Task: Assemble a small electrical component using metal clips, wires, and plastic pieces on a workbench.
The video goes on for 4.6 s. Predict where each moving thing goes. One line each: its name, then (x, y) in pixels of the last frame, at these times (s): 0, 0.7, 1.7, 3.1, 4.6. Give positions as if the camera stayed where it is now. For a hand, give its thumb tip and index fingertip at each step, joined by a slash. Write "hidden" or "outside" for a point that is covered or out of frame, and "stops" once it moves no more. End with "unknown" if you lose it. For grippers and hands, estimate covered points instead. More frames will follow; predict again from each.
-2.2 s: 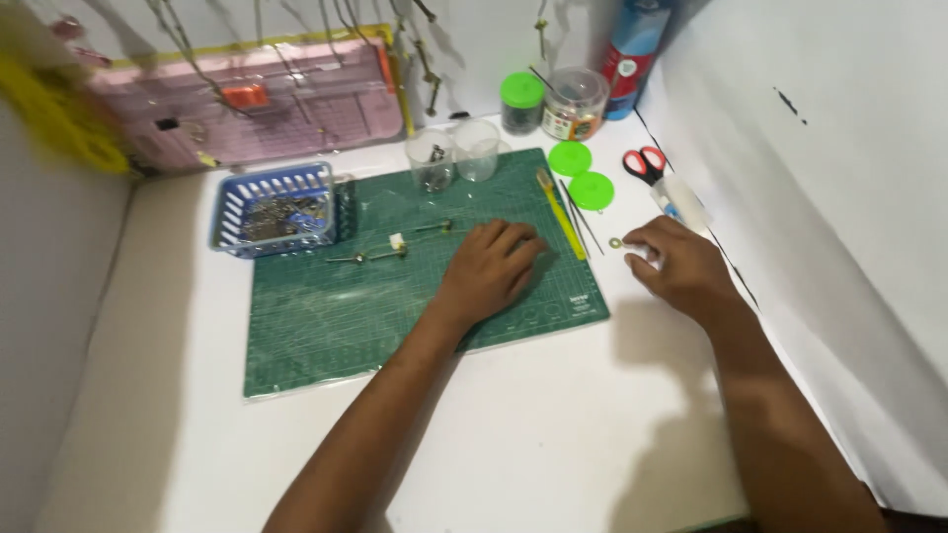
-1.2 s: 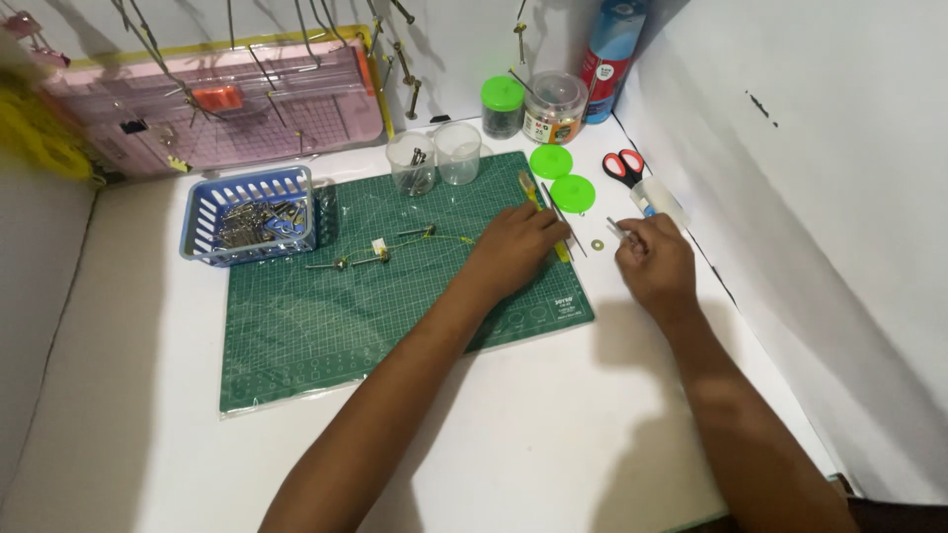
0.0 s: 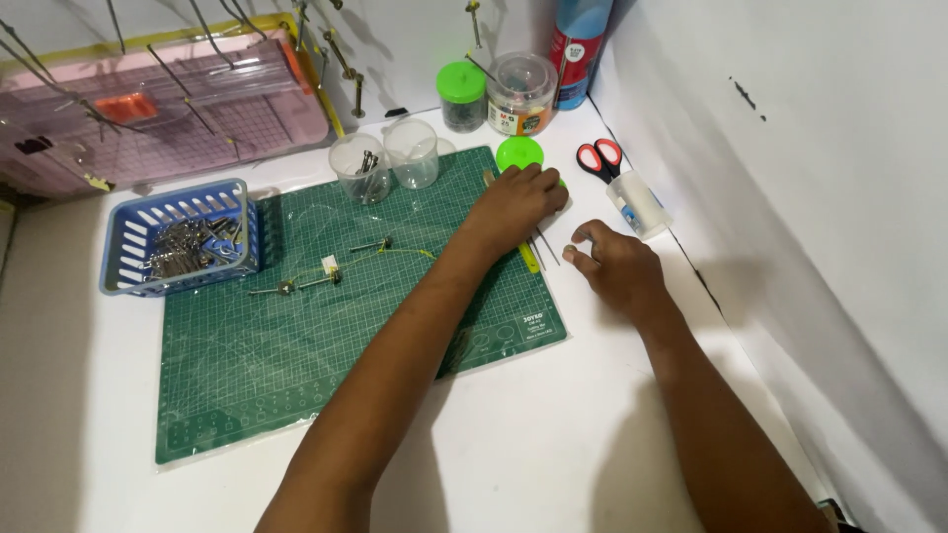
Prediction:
long steel bolt: hidden (545, 223) (337, 251) (322, 269) (314, 272)
brass washer: (570, 249) hidden hidden (387, 226) (387, 226)
left hand: (545, 209)/(551, 205) (342, 245)/(334, 236) (287, 274)/(278, 256) (306, 286)/(305, 269) (299, 285)/(293, 273)
right hand: (566, 253)/(581, 237) (519, 242)/(528, 237) (345, 242)/(341, 244) (318, 278)/(312, 263) (332, 278)/(335, 266)

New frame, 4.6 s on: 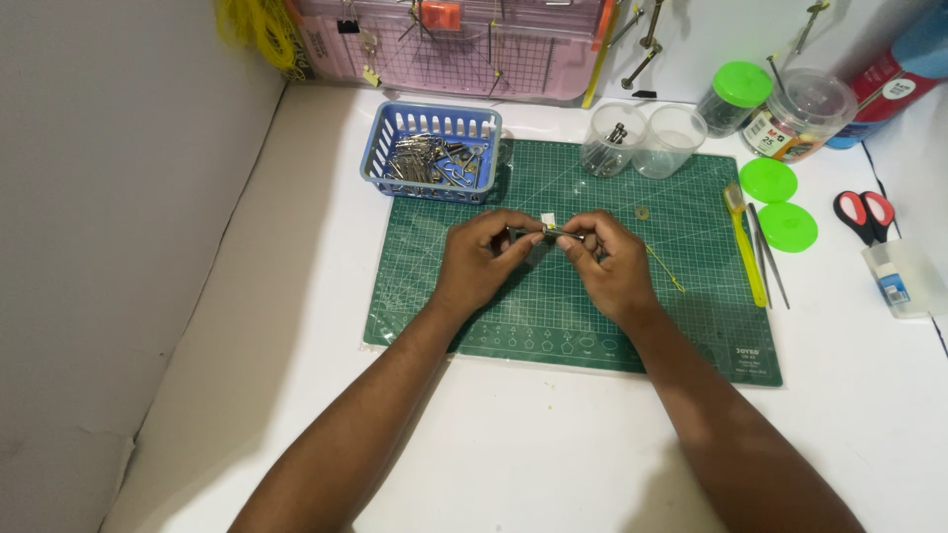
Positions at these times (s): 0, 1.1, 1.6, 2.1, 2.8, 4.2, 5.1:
yellow toothbrush: (745, 247) (745, 247) (745, 247) (745, 247) (745, 247) (776, 217) (600, 214)
long steel bolt: (551, 232) (548, 235) (548, 237) (548, 237) (538, 231) (489, 196) (545, 230)
left hand: (538, 240)/(538, 227) (536, 242)/(541, 222) (529, 239)/(528, 223) (531, 238)/(529, 224) (532, 241)/(526, 226) (493, 205)/(503, 173) (535, 246)/(540, 198)
right hand: (559, 243)/(565, 233) (557, 243)/(557, 240) (550, 250)/(557, 243) (554, 247)/(560, 238) (565, 240)/(572, 214) (784, 203)/(794, 174) (567, 220)/(569, 206)

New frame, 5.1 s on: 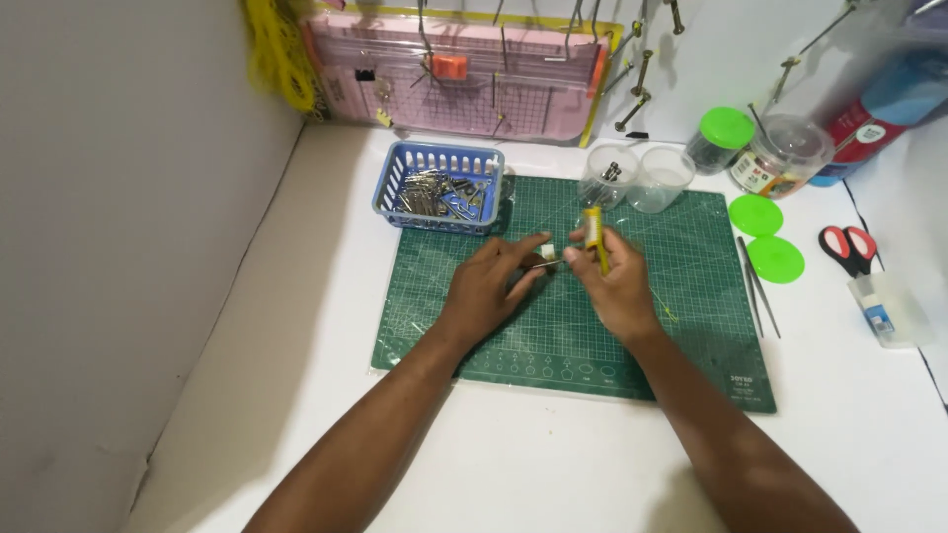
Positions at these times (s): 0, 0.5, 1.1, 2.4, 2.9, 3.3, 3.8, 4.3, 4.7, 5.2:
yellow toothbrush: (600, 249) (603, 258) (599, 255) (593, 259) (584, 258) (601, 253) (595, 265) (570, 269) (585, 257) (596, 257)
long steel bolt: (548, 264) (547, 264) (553, 267) (532, 252) (535, 257) (536, 258) (537, 257) (526, 256) (528, 251) (535, 252)
left hand: (539, 278)/(544, 234) (537, 269)/(539, 227) (544, 285)/(540, 266) (527, 265)/(519, 255) (532, 270)/(527, 264) (523, 260)/(527, 260) (524, 262)/(524, 260) (527, 268)/(524, 255) stops
right hand: (569, 254)/(571, 241) (566, 273)/(575, 237) (573, 263)/(569, 257) (587, 260)/(593, 247) (579, 263)/(583, 250) (594, 254)/(598, 243) (590, 264)/(592, 258) (569, 274)/(572, 269) (581, 262)/(584, 251) (593, 261)/(594, 253)

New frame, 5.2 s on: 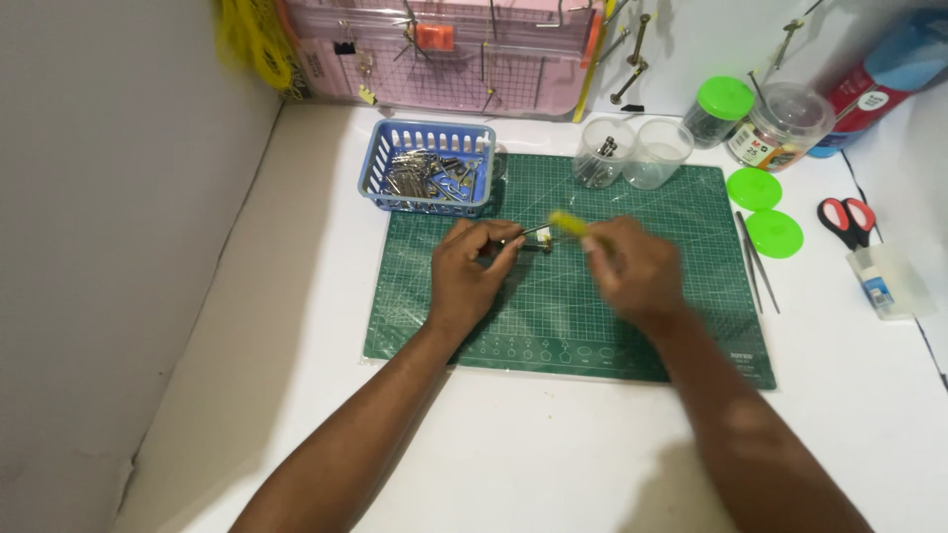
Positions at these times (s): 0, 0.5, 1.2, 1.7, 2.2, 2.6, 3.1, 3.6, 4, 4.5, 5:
yellow toothbrush: (591, 237) (573, 243) (602, 231) (599, 232) (597, 225) (596, 234) (575, 255) (587, 247) (595, 241) (588, 239) (581, 247)
long steel bolt: (527, 232) (525, 239) (551, 239) (554, 247) (547, 248) (532, 236) (527, 248) stops
left hand: (519, 245)/(517, 232) (520, 252)/(519, 235) (529, 251)/(528, 245) (546, 268)/(541, 238) (543, 268)/(542, 252) (521, 250)/(517, 243) (525, 256)/(518, 246) (529, 260)/(520, 249) (531, 262)/(518, 255) (521, 249)/(513, 245) (532, 257)/(521, 252)
right hand: (587, 240)/(588, 232) (571, 251)/(573, 244) (582, 242)/(585, 211) (577, 247)/(573, 240) (593, 234)/(589, 207) (592, 234)/(598, 226) (575, 254)/(577, 248) (585, 246)/(586, 237) (593, 239)/(596, 232) (589, 236)/(590, 232) (581, 245)/(580, 238)

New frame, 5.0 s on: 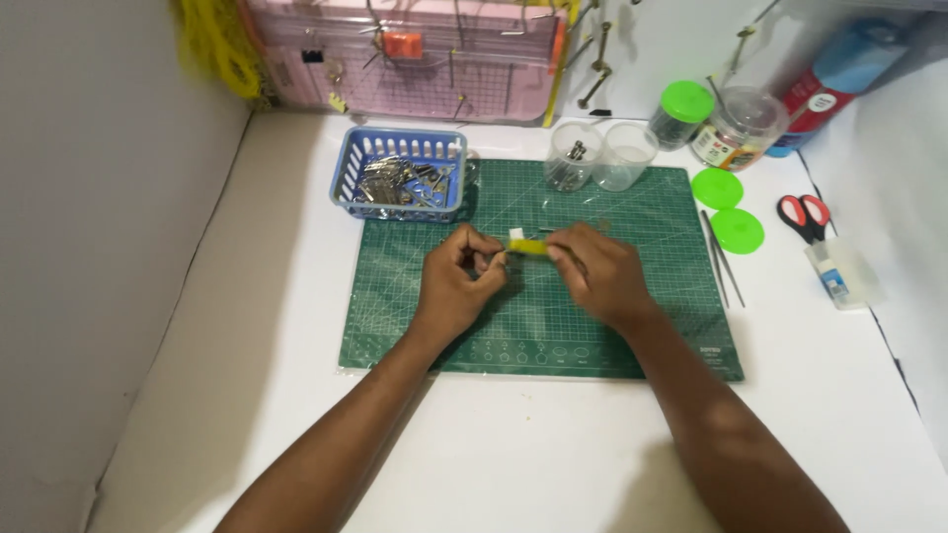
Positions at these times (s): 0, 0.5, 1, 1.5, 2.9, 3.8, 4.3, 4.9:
yellow toothbrush: (552, 250) (579, 233) (574, 243) (550, 259) (546, 260) (574, 242) (590, 235) (584, 243)
long steel bolt: (507, 250) (513, 235) (516, 246) (506, 253) (517, 243) (517, 247) (531, 244) (523, 250)
right hand: (552, 248)/(552, 242) (580, 229)/(578, 221) (573, 237)/(572, 231) (550, 255)/(547, 247) (544, 254)/(543, 247) (573, 239)/(570, 235) (594, 227)/(587, 227) (578, 235)/(579, 238)

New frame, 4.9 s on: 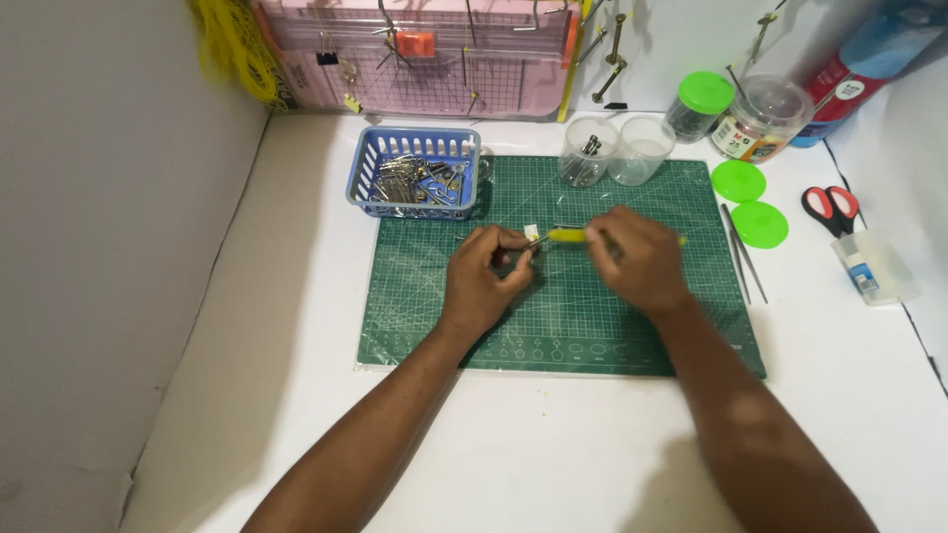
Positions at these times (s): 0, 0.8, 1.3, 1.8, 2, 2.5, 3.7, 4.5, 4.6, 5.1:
yellow toothbrush: (598, 237) (618, 218) (603, 229) (593, 235) (599, 229) (597, 234) (605, 221) (598, 227) (580, 240) (600, 231)
left hand: (529, 260)/(521, 248) (523, 253)/(516, 246) (523, 247)/(523, 239) (524, 248)/(523, 241) (525, 248)/(524, 240) (525, 249)/(525, 241) (531, 256)/(532, 241) (513, 241)/(517, 232) stops
right hand: (592, 230)/(593, 232) (613, 211)/(614, 209) (566, 247)/(567, 233) (564, 254)/(561, 238) (563, 260)/(566, 214) (566, 256)/(564, 222) (597, 232)/(599, 197) (588, 234)/(597, 220) (567, 248)/(577, 235) (584, 235)/(593, 225)

